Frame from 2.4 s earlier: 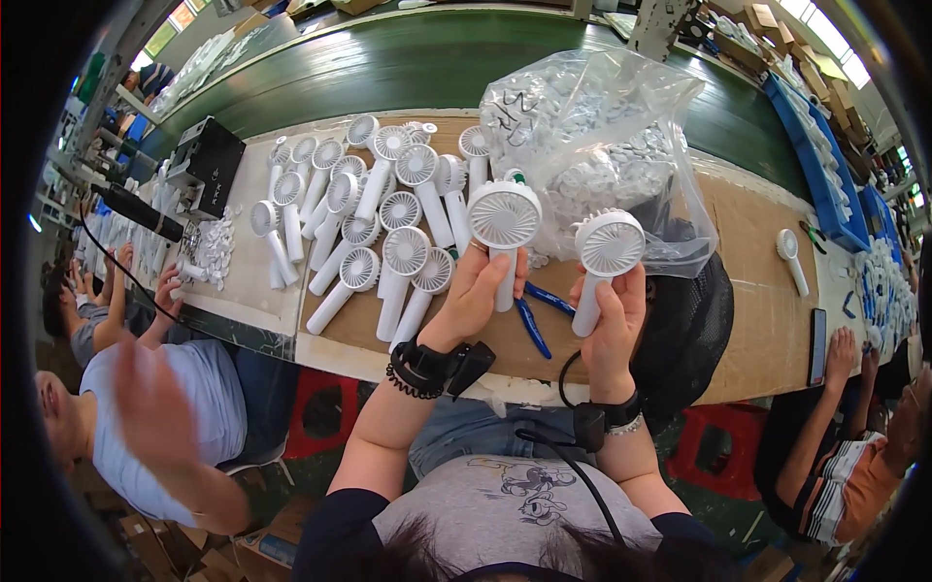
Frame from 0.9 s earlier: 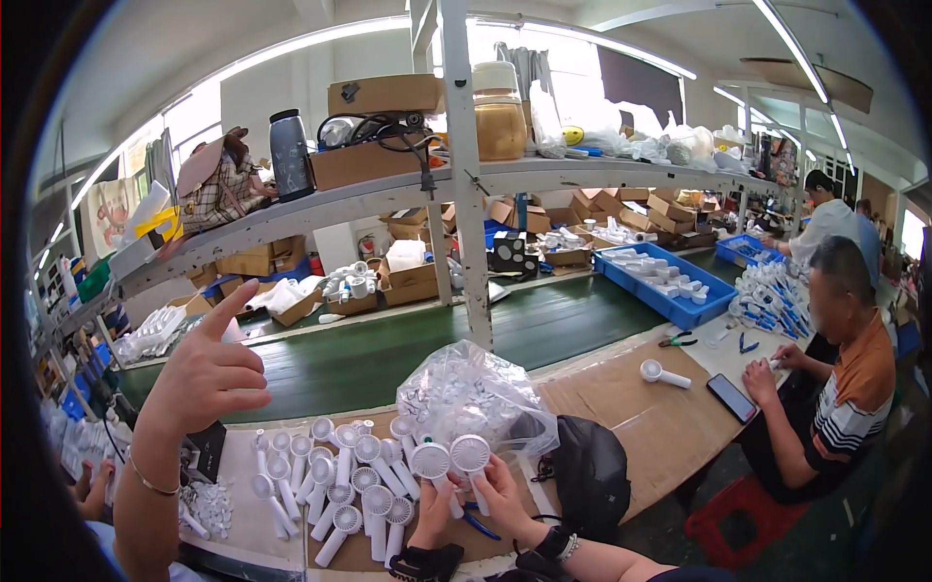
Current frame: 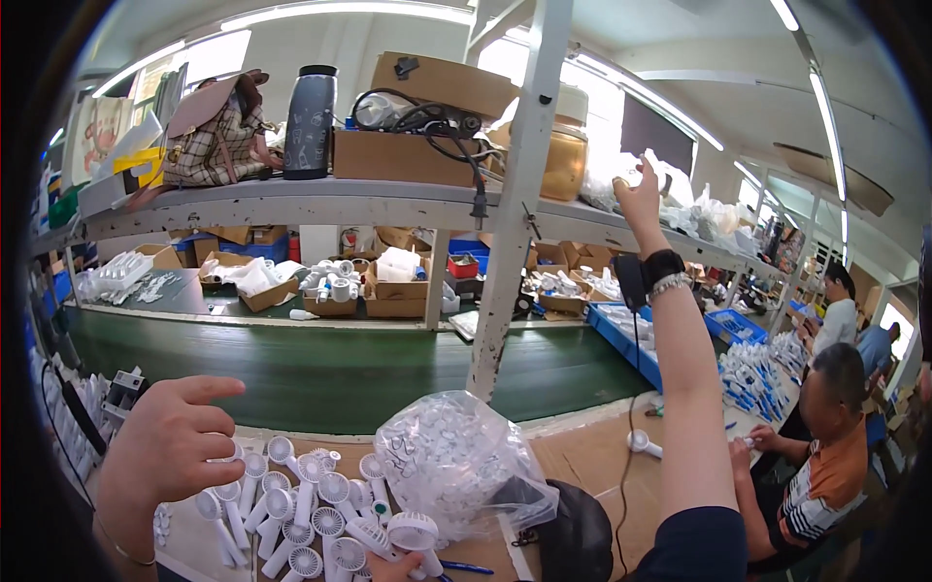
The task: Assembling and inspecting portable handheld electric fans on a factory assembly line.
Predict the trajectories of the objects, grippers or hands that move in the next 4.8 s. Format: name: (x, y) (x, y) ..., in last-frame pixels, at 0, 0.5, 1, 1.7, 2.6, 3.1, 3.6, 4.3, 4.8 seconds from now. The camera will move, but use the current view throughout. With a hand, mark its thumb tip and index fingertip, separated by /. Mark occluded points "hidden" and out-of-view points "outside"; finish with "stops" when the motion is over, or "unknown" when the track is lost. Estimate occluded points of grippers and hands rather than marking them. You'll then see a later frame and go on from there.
white handheld fan: (408, 538) (373, 546) (391, 535) (408, 527) (405, 526) (405, 532) (414, 539) (424, 542) (428, 543)
white handheld fan: (421, 540) (419, 539) (435, 529) (449, 519) (444, 522) (452, 530) (460, 523) (484, 528) (481, 530)
small clear bag of screws: (641, 185) (617, 174) (606, 184) (283, 454) (173, 431) stops
left hand: (224, 446)/(221, 450) (228, 470)/(232, 464) (426, 552)/(390, 519) (440, 538)/(413, 509) (444, 540)/(431, 527) (444, 547)/(430, 530) (433, 547)/(431, 533) (439, 554)/(444, 549) (439, 557)/(447, 553)
right hand: (616, 177)/(633, 157) (613, 173)/(611, 176) (697, 185)/(682, 187) (230, 473)/(228, 482) (488, 519)/(493, 488) (446, 558)/(442, 540) (459, 550)/(455, 532) (488, 540)/(469, 528) (486, 541)/(464, 533)

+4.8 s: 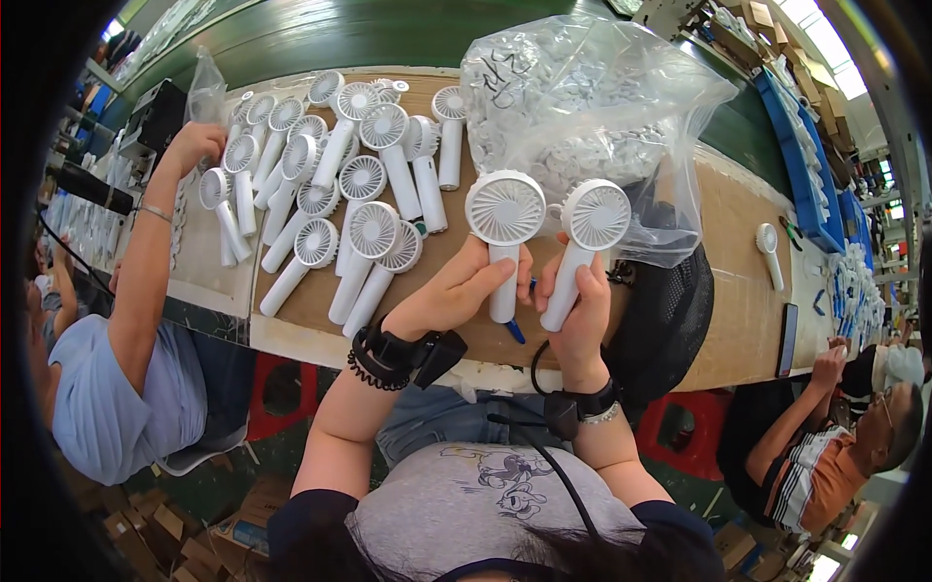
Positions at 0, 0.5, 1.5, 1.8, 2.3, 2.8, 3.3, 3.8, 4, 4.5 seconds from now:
white handheld fan: (504, 233) (508, 235) (471, 233) (473, 235) (484, 237) (478, 237) (479, 238) (475, 238) (449, 235) (453, 229)
white handheld fan: (587, 242) (587, 246) (606, 266) (606, 268) (604, 265) (603, 265) (602, 265) (594, 261) (599, 266) (604, 263)
left hand: (512, 261)/(525, 258) (514, 265)/(526, 259) (456, 232)/(498, 247) (455, 234)/(498, 250) (475, 244)/(512, 252) (470, 242)/(506, 252) (470, 242)/(503, 255) (452, 243)/(498, 258) (427, 237)/(465, 253) (434, 233)/(471, 241)
right hand: (589, 264)/(560, 235) (584, 270)/(562, 238) (618, 273)/(580, 265) stops

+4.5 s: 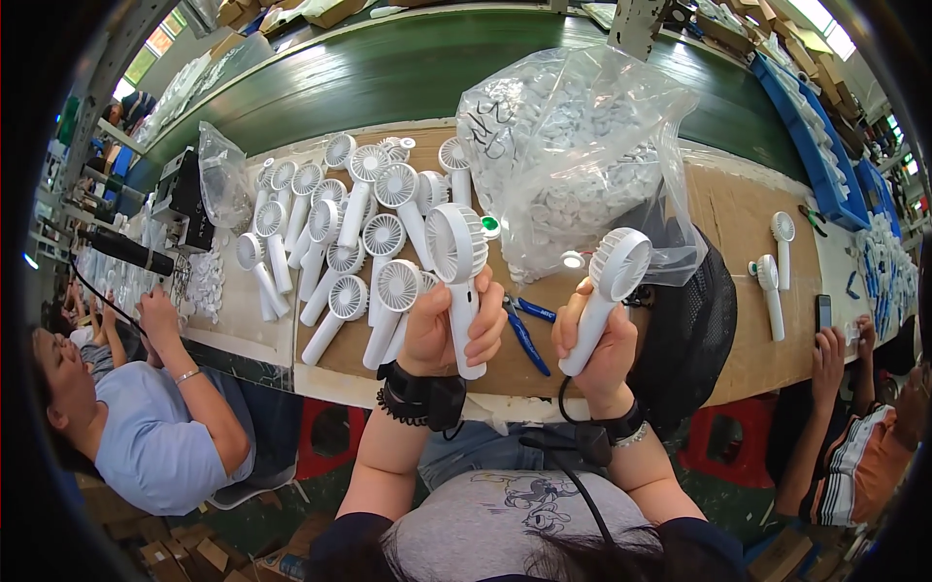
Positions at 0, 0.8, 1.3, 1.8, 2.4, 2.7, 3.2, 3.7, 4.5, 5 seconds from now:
white handheld fan: (460, 279) (469, 283) (475, 285) (476, 287) (478, 288) (478, 290) (491, 267) (504, 283) (481, 296) (217, 274)
white handheld fan: (610, 292) (612, 293) (608, 294) (607, 294) (599, 294) (605, 295) (596, 289) (586, 282) (560, 253) (220, 271)
right hand: (621, 298)/(578, 291) (626, 301)/(586, 289) (623, 302)/(581, 293) (620, 303)/(580, 292) (608, 306)/(570, 289) (617, 313)/(575, 292) (609, 298)/(571, 276) (594, 295)/(573, 296) (568, 271)/(542, 235) (524, 347)/(509, 303)

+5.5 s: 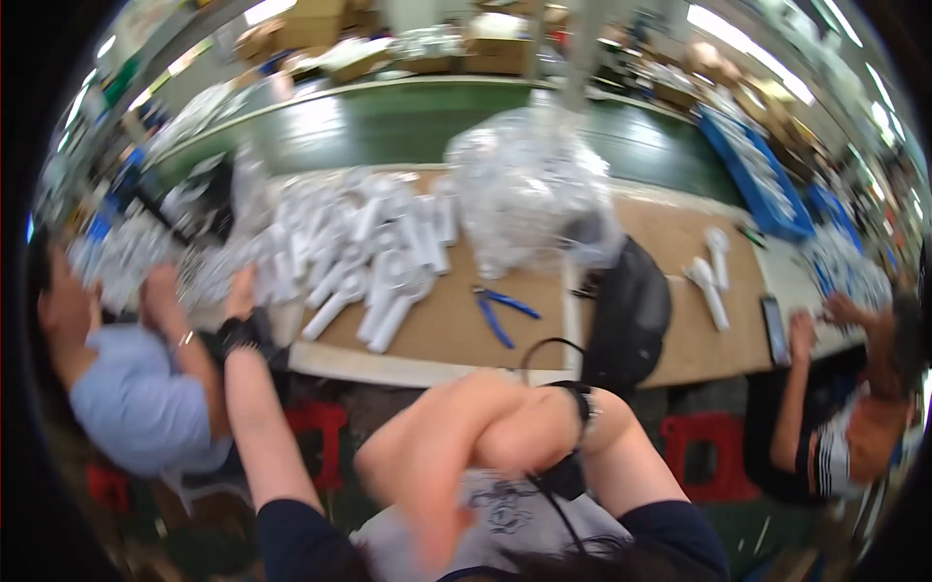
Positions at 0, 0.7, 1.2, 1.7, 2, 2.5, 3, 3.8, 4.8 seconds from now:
white handheld fan: (241, 266) (240, 279) (248, 277) (258, 275) stops
white handheld fan: (718, 253) (718, 253) (718, 253) (718, 253) (718, 253) (718, 253) (718, 253) (727, 240) (558, 235)
white handheld fan: (706, 288) (706, 288) (706, 288) (706, 288) (706, 288) (706, 288) (706, 288) (703, 239) (473, 243)
left hand: (252, 266)/(257, 266) (254, 270)/(249, 267) (274, 267)/(249, 256) (369, 272)/(346, 243) (374, 284)/(359, 257) (396, 289)/(387, 262) (425, 302)/(429, 274) (500, 324)/(516, 298) (477, 258)/(490, 243)
right hand: (499, 445)/(456, 529) outside (597, 479)/(577, 488) (679, 500)/(660, 554) (642, 548)/(607, 571) (598, 379)/(586, 355) (717, 322)/(735, 309) (693, 268)/(711, 263) (540, 262)/(552, 244)

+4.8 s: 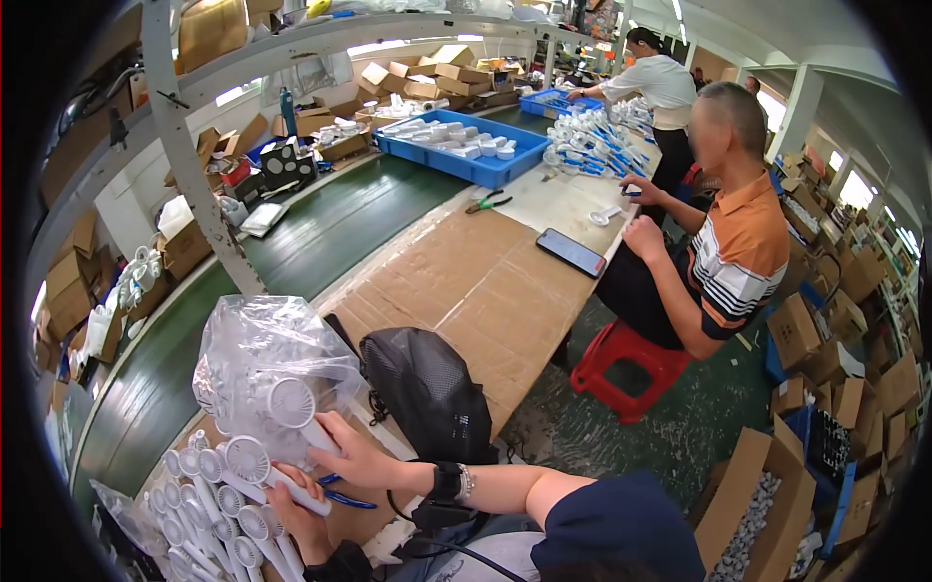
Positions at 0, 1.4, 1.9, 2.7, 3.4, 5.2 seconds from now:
white handheld fan: (300, 413) (283, 451) (284, 451) (284, 451) (290, 452) hidden
left hand: (276, 481)/(275, 457) (293, 482)/(292, 459) (294, 483)/(296, 463) stops
right hand: (311, 444)/(305, 421) (331, 452)/(315, 442) (331, 450)/(314, 438) stops

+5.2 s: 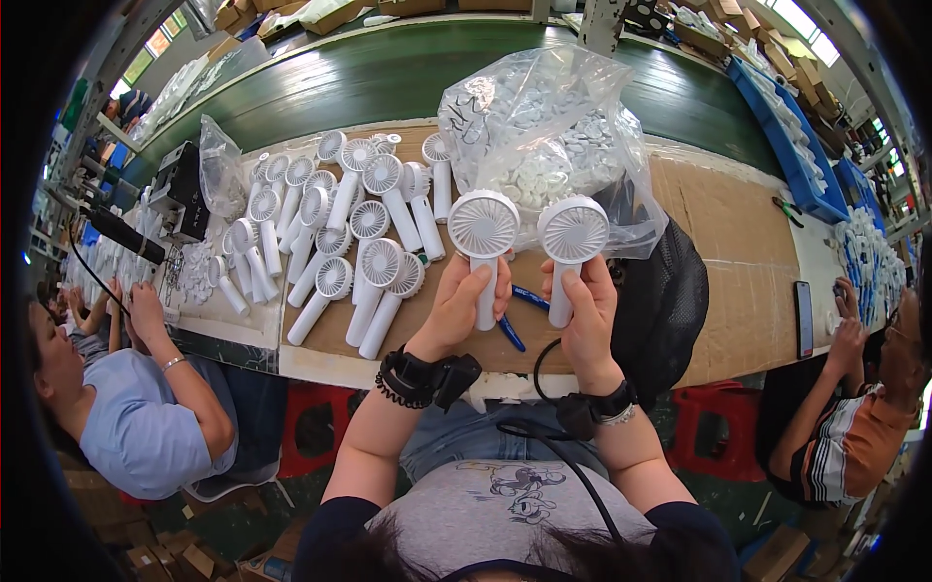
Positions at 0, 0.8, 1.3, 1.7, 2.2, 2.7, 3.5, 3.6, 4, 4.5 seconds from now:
white handheld fan: hidden (591, 255) (577, 257) (572, 255) (577, 256) (577, 256) (572, 247) (571, 248) stops
left hand: (486, 265)/(507, 253) (492, 283)/(502, 261) (492, 287)/(505, 262) (490, 283)/(501, 261) (491, 282)/(508, 269) (493, 280)/(508, 267) (501, 276)/(512, 265) stops

